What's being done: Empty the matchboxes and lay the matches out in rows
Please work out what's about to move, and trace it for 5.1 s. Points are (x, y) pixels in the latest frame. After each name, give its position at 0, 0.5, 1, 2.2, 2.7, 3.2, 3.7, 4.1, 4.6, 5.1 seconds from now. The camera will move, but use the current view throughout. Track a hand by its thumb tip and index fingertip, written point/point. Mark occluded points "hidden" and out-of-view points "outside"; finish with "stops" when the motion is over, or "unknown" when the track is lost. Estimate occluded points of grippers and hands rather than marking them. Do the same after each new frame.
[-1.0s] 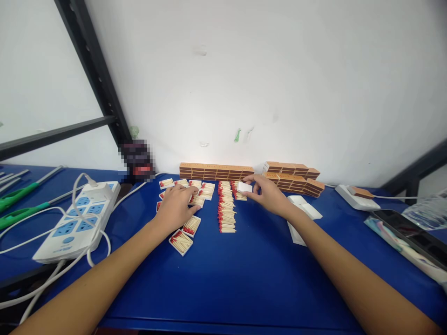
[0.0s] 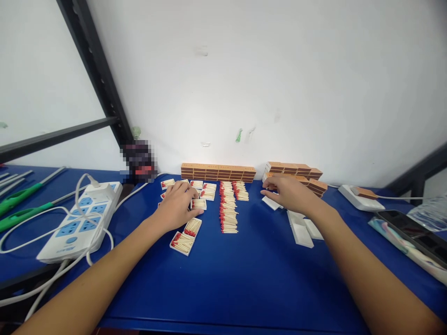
white matchbox tray: (270, 194) (274, 196) (278, 198) hidden hidden hidden hidden hidden hidden hidden
white matchbox tray: (200, 205) (201, 208) (211, 212) (244, 199) (245, 197) (243, 197) (243, 196) stops
left hand: (201, 210)/(196, 204) (204, 213)/(197, 207) (219, 215)/(216, 204) (213, 204)/(211, 194) (213, 205)/(210, 197) (212, 205)/(210, 199) (212, 205)/(211, 199) (212, 206)/(211, 199) (224, 204)/(224, 198) (242, 200)/(243, 191)
right hand: (263, 191)/(266, 192) (254, 191)/(253, 194) (221, 216)/(211, 209) (251, 196)/(247, 193) (247, 200)/(245, 193) (246, 203)/(242, 196) (245, 199)/(243, 193) stops

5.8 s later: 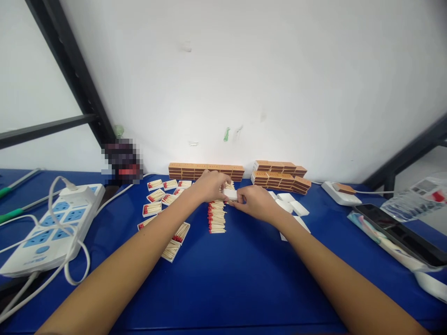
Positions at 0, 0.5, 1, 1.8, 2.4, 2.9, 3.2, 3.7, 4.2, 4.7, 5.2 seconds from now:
white matchbox tray: (230, 195) (233, 196) (232, 195) (234, 191) (235, 190) (238, 183) (224, 170) (212, 157) (210, 152) (176, 188) (176, 184)
left hand: (227, 200)/(231, 185) (228, 201)/(236, 189) (231, 207)/(236, 188) (234, 206)/(233, 193) (233, 193)/(231, 193) (232, 183)/(232, 185) (225, 168)/(225, 165) (214, 154)/(213, 155) (210, 150)/(209, 151) (176, 183)/(175, 183) (174, 180)/(174, 179)
right hand: (230, 201)/(244, 204) (231, 202)/(231, 192) (230, 204)/(234, 194) (230, 198)/(236, 190) (235, 196)/(238, 190) (237, 190)/(240, 190) (240, 193)/(246, 195) (241, 204)/(240, 202) (243, 200)/(247, 202) (238, 208)/(241, 210) (236, 206)/(241, 209)

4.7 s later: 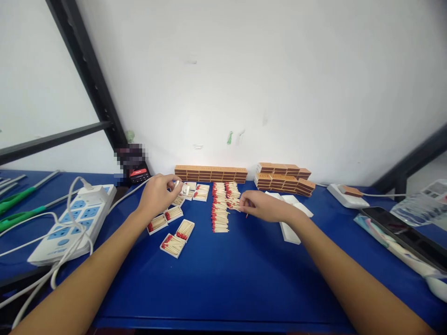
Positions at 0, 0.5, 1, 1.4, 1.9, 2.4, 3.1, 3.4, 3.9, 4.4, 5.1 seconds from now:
red-tipped match: hidden (237, 212) (237, 212) (236, 210) (239, 205) (242, 202) (235, 212) (235, 212) (235, 212) (233, 213) (241, 216)
right hand: (242, 208)/(244, 210) (240, 206)/(244, 209) (249, 214)/(252, 216) (236, 213)/(242, 211) (241, 203)/(244, 203) (248, 204)/(250, 206) (242, 207)/(244, 210) (246, 211)/(245, 212) (246, 212)/(248, 214) (234, 214)/(242, 215) (242, 218)/(247, 219)

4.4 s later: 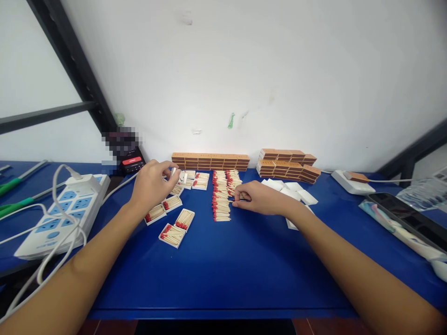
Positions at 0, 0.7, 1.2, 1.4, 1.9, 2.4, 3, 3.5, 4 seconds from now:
red-tipped match: (234, 202) (242, 206) (238, 193) hidden hidden hidden hidden hidden hidden
right hand: (235, 203)/(244, 204) (243, 207)/(249, 208) (236, 192)/(240, 195) (236, 191)/(239, 195) (237, 196)/(241, 199) (230, 190)/(231, 190) (231, 188)/(231, 190) (234, 181)/(236, 184) (242, 181)/(242, 182)

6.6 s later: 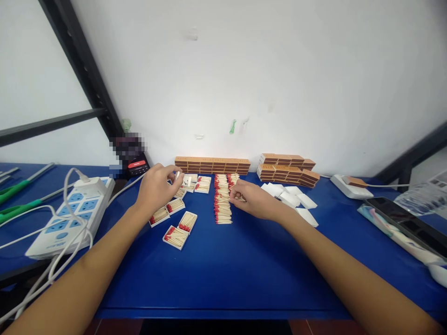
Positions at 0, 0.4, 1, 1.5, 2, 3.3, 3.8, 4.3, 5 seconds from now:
white matchbox tray: (183, 179) (186, 183) (209, 195) (201, 190) (199, 188) (223, 187) (260, 199) (260, 200) (275, 201)
white matchbox tray: (187, 221) (187, 221) (187, 221) (187, 221) (187, 221) (187, 221) (187, 221) (192, 222) (189, 212)
left hand: (182, 175)/(182, 174) (185, 177)/(184, 175) (208, 189)/(208, 190) (201, 185)/(201, 187) (199, 183)/(200, 186) (211, 188)/(210, 185) (194, 221)/(177, 215) (198, 225)/(185, 225) (199, 216)/(188, 217)
right hand: (232, 199)/(234, 203) (232, 197)/(233, 201) (218, 200)/(221, 192) (236, 178)/(241, 183) (238, 179)/(242, 184) (234, 193)/(236, 195) (252, 193)/(256, 195) (255, 206)/(255, 199) (198, 235)/(199, 229)

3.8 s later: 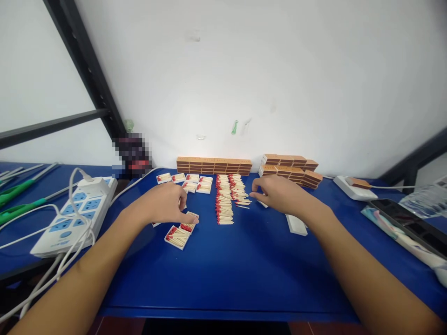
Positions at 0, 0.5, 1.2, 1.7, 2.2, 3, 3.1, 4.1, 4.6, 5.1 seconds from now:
white matchbox tray: (262, 200) (262, 201) (278, 202) (278, 202) (278, 202) (278, 202) (278, 202) hidden hidden hidden
white matchbox tray: (189, 221) (194, 223) (190, 212) (193, 207) (203, 212) (206, 207) (207, 206) (233, 202) (243, 200) (243, 201)
pair of red-tipped matches: hidden (197, 231) (195, 232) (241, 197) (242, 199) hidden hidden hidden hidden hidden
left hand: (196, 221)/(179, 215) (200, 226)/(187, 225) (201, 217)/(190, 217) (205, 208)/(188, 212) (216, 213)/(201, 217) (219, 194)/(215, 208) (218, 192)/(210, 211) (207, 179)/(209, 188) (205, 180)/(205, 193) (207, 183)/(205, 190)
right hand: (254, 194)/(258, 196) (257, 207)/(257, 200) (200, 235)/(201, 229) (238, 201)/(242, 205) (245, 205)/(250, 205) (219, 211)/(214, 207) (219, 212)/(215, 209) unknown

